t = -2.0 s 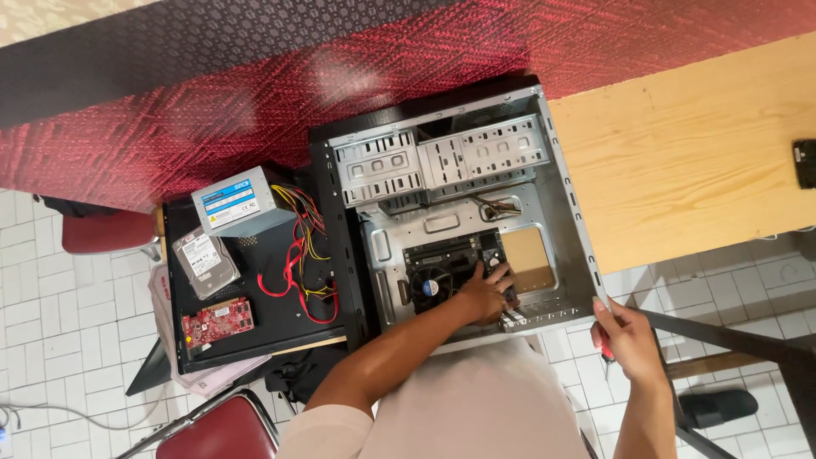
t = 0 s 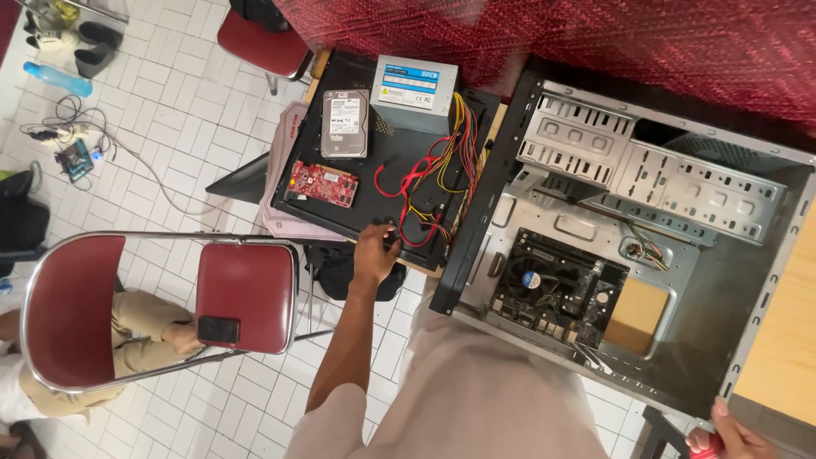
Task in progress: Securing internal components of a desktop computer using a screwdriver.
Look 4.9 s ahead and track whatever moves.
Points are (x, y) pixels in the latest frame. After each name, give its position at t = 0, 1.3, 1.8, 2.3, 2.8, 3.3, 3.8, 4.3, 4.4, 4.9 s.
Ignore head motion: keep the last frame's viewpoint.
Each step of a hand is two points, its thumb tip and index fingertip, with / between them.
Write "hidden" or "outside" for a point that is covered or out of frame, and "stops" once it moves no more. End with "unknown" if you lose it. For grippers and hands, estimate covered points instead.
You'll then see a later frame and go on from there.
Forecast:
screwdriver with red and black handle: (705, 453) outside (694, 455) outside (653, 442) (649, 435) (638, 429) stops
left hand: (397, 243)/(393, 228) (392, 223)/(393, 225) (403, 207)/(412, 208) (400, 216)/(402, 211) (401, 233)/(401, 226) (416, 212)/(423, 204) (427, 208)/(427, 201) (410, 194)/(413, 192) (410, 191)/(408, 188) (406, 190)/(408, 198)
right hand: (712, 399)/(693, 442) (715, 402)/(694, 450) (712, 405)/(689, 448) (718, 404)/(672, 438) (723, 407)/(672, 432) (724, 408)/(670, 428) (724, 414)/(664, 428) (727, 415)/(674, 421) stops

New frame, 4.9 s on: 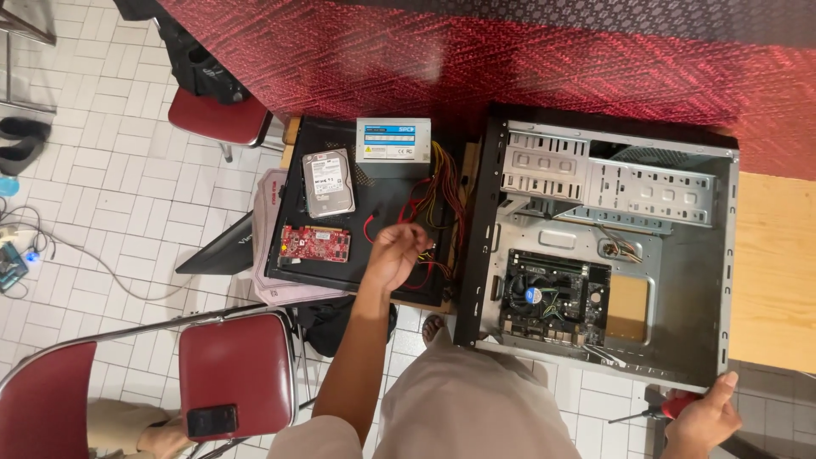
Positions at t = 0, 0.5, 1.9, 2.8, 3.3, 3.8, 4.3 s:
screwdriver with red and black handle: (667, 408) (663, 407) (667, 409) (659, 405) (666, 404) (764, 449) (772, 324)
left hand: (412, 232)/(416, 239) (419, 237)/(420, 242) (427, 225)/(428, 210) (418, 208)/(420, 209) (420, 226)/(418, 220) (466, 240)/(468, 233) (589, 281)/(585, 279)
right hand: (736, 375)/(693, 387) (735, 373)/(694, 385) (729, 376)/(684, 394) (722, 375)/(663, 391) (728, 375)/(686, 383) outside outside

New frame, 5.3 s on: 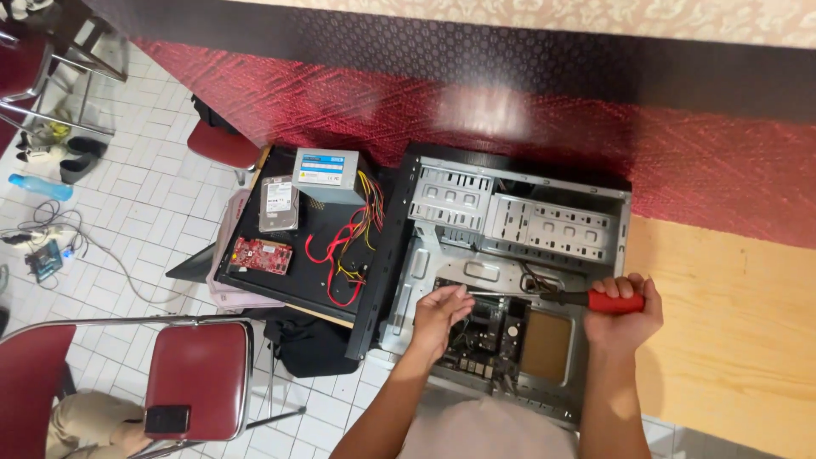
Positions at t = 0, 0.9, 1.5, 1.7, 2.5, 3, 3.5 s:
screwdriver with red and black handle: (584, 300) (539, 306) (540, 312) (539, 312) (550, 317) (588, 340) (553, 365)
left hand: (461, 289)/(461, 287) (415, 288)/(419, 289) (420, 295)/(424, 298) (422, 297)/(426, 301) (435, 306)/(437, 326) (481, 333)/(488, 329) (512, 357)/(498, 380)
right hand: (648, 281)/(636, 280) (573, 301)/(566, 299) (572, 306)/(567, 304) (566, 303)/(563, 299) (569, 305)/(570, 297) (617, 335)/(628, 329) (557, 369)/(566, 356)

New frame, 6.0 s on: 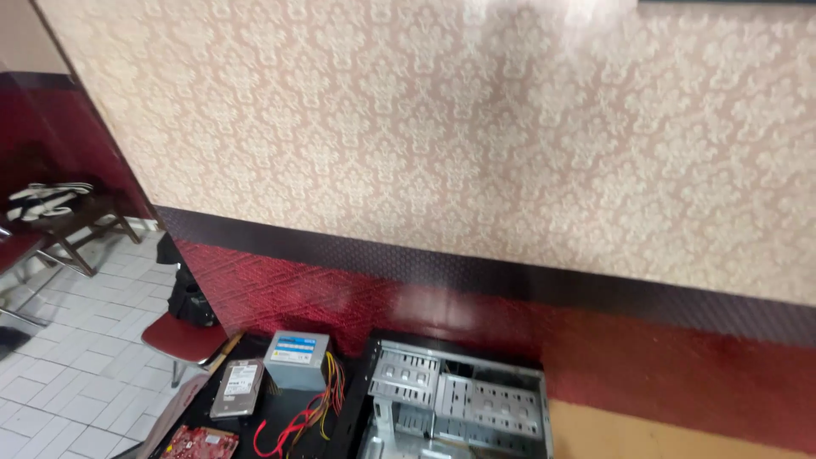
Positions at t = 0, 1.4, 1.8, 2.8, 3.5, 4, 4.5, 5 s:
left hand: (471, 436)/(466, 436) outside outside outside outside outside outside outside
right hand: (468, 451)/(456, 450) outside outside outside outside outside outside outside

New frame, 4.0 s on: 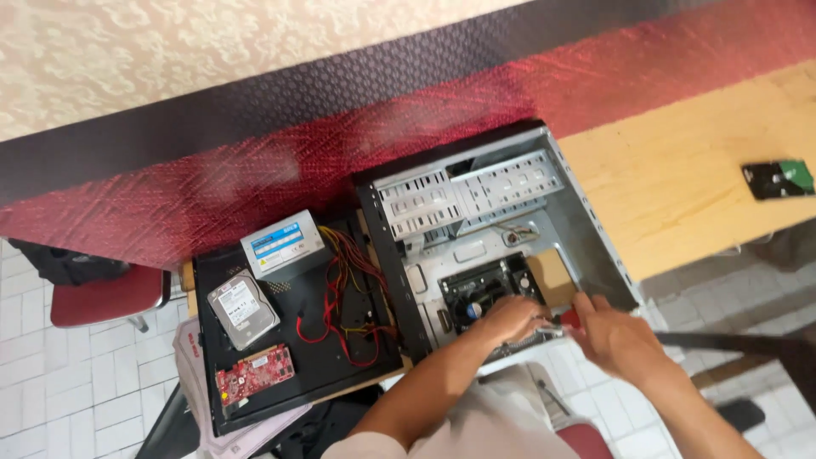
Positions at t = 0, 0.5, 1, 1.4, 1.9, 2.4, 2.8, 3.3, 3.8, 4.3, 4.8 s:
screwdriver with red and black handle: (566, 319) (564, 321) (563, 323) (566, 321) (574, 318) (586, 314) stops
left hand: (545, 323)/(544, 325) (543, 324)/(543, 323) (538, 326)/(544, 324) (541, 322)/(544, 324) (542, 329)/(547, 326) (518, 287)/(521, 278) (532, 312)/(534, 302) (529, 333)/(533, 318) stops
right hand: (568, 328)/(582, 315) (563, 337)/(573, 317) (566, 339)/(577, 325) (569, 335)/(582, 318) (576, 330)/(585, 318) (588, 320)/(602, 315) (586, 320)/(596, 308) (586, 327)/(592, 312) (588, 323)/(598, 311) stops

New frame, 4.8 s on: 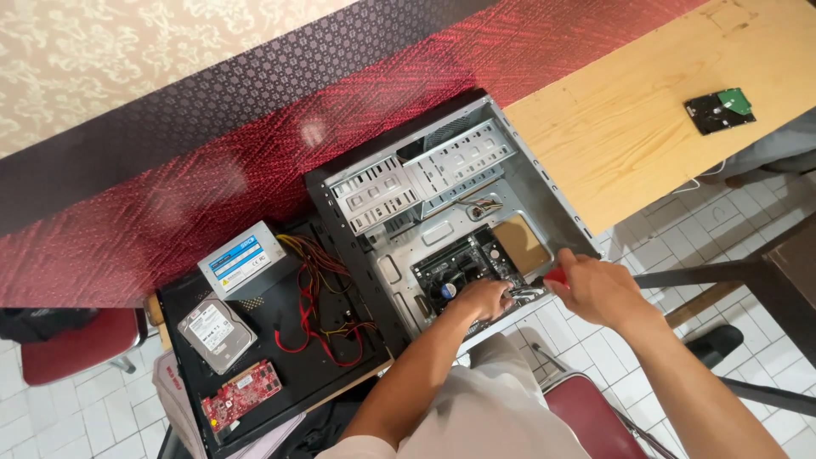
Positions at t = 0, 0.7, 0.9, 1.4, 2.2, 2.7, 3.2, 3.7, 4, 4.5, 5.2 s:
right hand: (552, 286)/(565, 274) (536, 298)/(551, 280) (544, 295)/(557, 275) (551, 295)/(560, 275) (551, 298)/(555, 278) (547, 301)/(555, 279) (550, 302)/(562, 283) (540, 293)/(555, 280) (541, 286)/(562, 279) (551, 286)/(568, 277) (547, 281)/(564, 274)

